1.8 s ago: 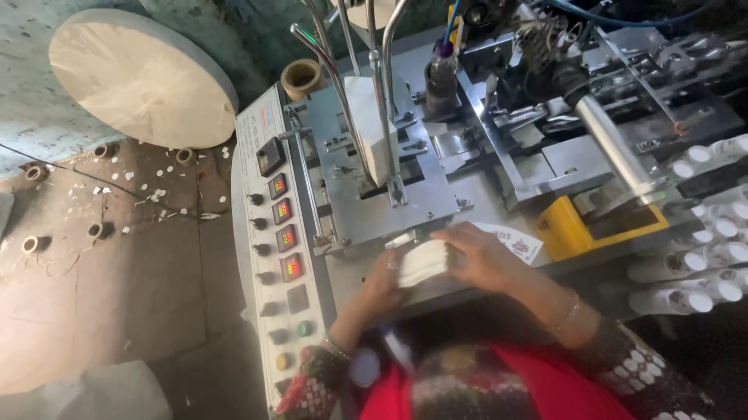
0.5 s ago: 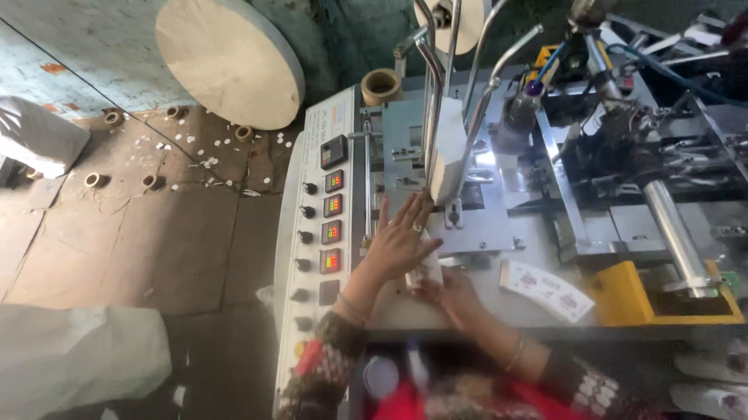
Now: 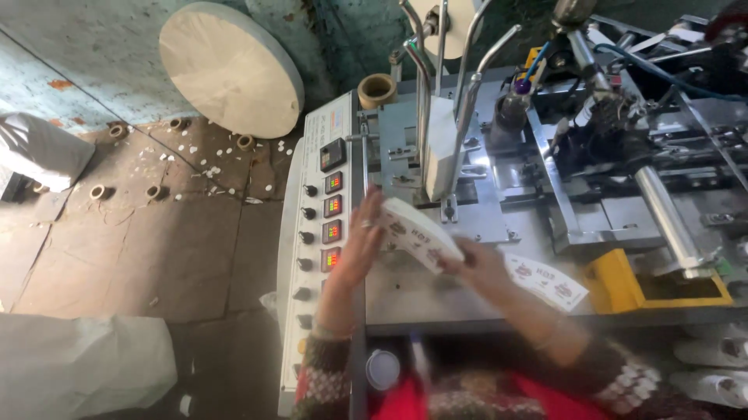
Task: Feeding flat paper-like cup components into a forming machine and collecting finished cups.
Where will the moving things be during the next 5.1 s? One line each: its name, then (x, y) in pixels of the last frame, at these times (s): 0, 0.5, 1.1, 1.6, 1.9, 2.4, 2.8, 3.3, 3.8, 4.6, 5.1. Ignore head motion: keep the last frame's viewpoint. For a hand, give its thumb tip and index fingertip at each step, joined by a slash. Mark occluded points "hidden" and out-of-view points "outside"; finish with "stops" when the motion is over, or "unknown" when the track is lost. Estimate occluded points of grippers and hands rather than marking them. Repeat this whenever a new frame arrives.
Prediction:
stack of printed paper cup blanks: (418, 236) outside hidden hidden hidden hidden hidden hidden hidden hidden hidden
left hand: (391, 232)/(386, 199) (384, 255)/(388, 249) (423, 187)/(416, 194) (415, 150)/(411, 147) (472, 224)/(456, 220) (582, 303)/(569, 297) (627, 291)/(621, 282) (688, 327)/(678, 318) outside outside outside
right hand: (444, 254)/(440, 240) (456, 36)/(461, 22) (529, 241)/(534, 226) unknown

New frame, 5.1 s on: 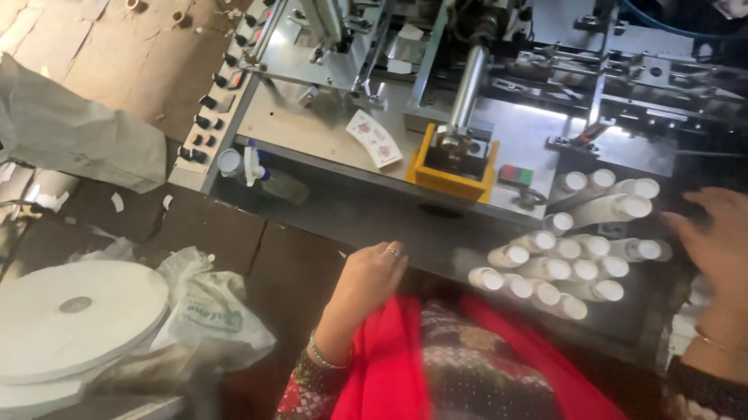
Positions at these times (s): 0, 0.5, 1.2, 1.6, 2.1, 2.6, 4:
stack of printed paper cup blanks: (374, 138) (374, 138) (374, 128) (344, 108) stops
small bundle of printed paper cup blanks: hidden hidden hidden (291, 127) (292, 135) (293, 142) (277, 110)
left hand: (404, 255)/(398, 253) (370, 202)/(363, 200) (292, 132)/(291, 131) (296, 139)/(305, 145) (284, 168)/(302, 167) (299, 156)/(314, 146) (295, 153)/(301, 160)

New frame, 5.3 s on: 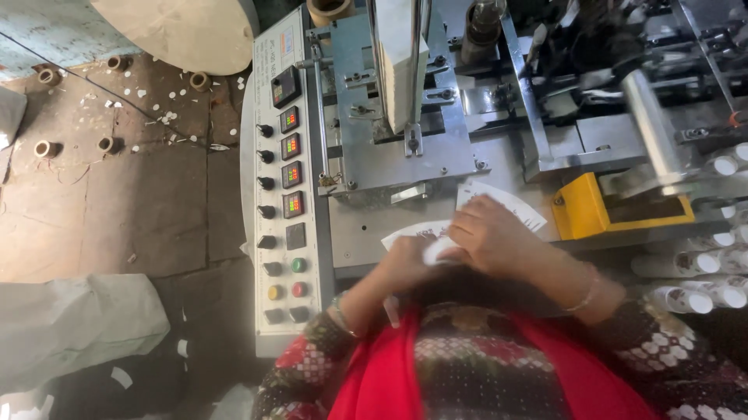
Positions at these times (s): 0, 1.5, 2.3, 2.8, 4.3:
stack of printed paper cup blanks: (505, 204) (493, 203) (472, 241) (457, 270) (432, 223)
small bundle of printed paper cup blanks: (411, 233) (433, 230) (418, 231) (418, 231) hidden
left hand: (451, 266)/(445, 252) (433, 233)/(423, 232) (468, 297)/(462, 283) (469, 287)/(458, 270) (415, 230)/(417, 213)
right hand: (442, 248)/(453, 237) (491, 222)/(504, 216) (483, 288)/(487, 283) (451, 280)/(462, 260) (441, 233)/(440, 207)

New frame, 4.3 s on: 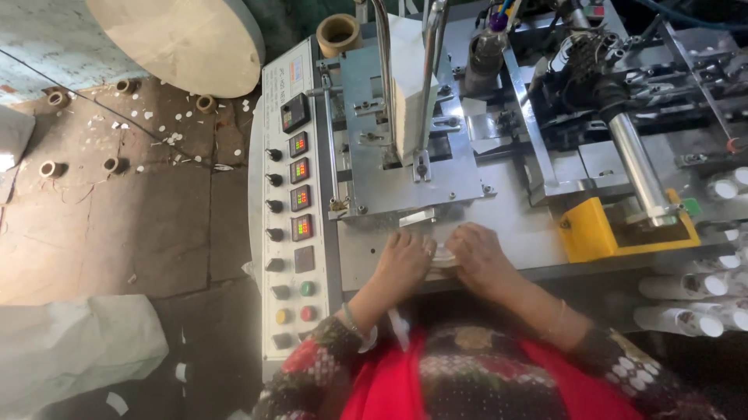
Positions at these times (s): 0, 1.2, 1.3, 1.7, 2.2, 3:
stack of printed paper cup blanks: (443, 255) (454, 200) (438, 193) (445, 213) outside hidden
left hand: (425, 262)/(428, 245) (458, 231)/(452, 190) (470, 224)/(459, 172) (450, 212)/(433, 165) (386, 219)/(370, 190) (424, 119)/(423, 115)
right hand: (452, 266)/(452, 241) (463, 240)/(465, 224) (460, 235)/(455, 226) (459, 224)/(447, 216) (483, 48)/outside (495, 203)/(504, 193)

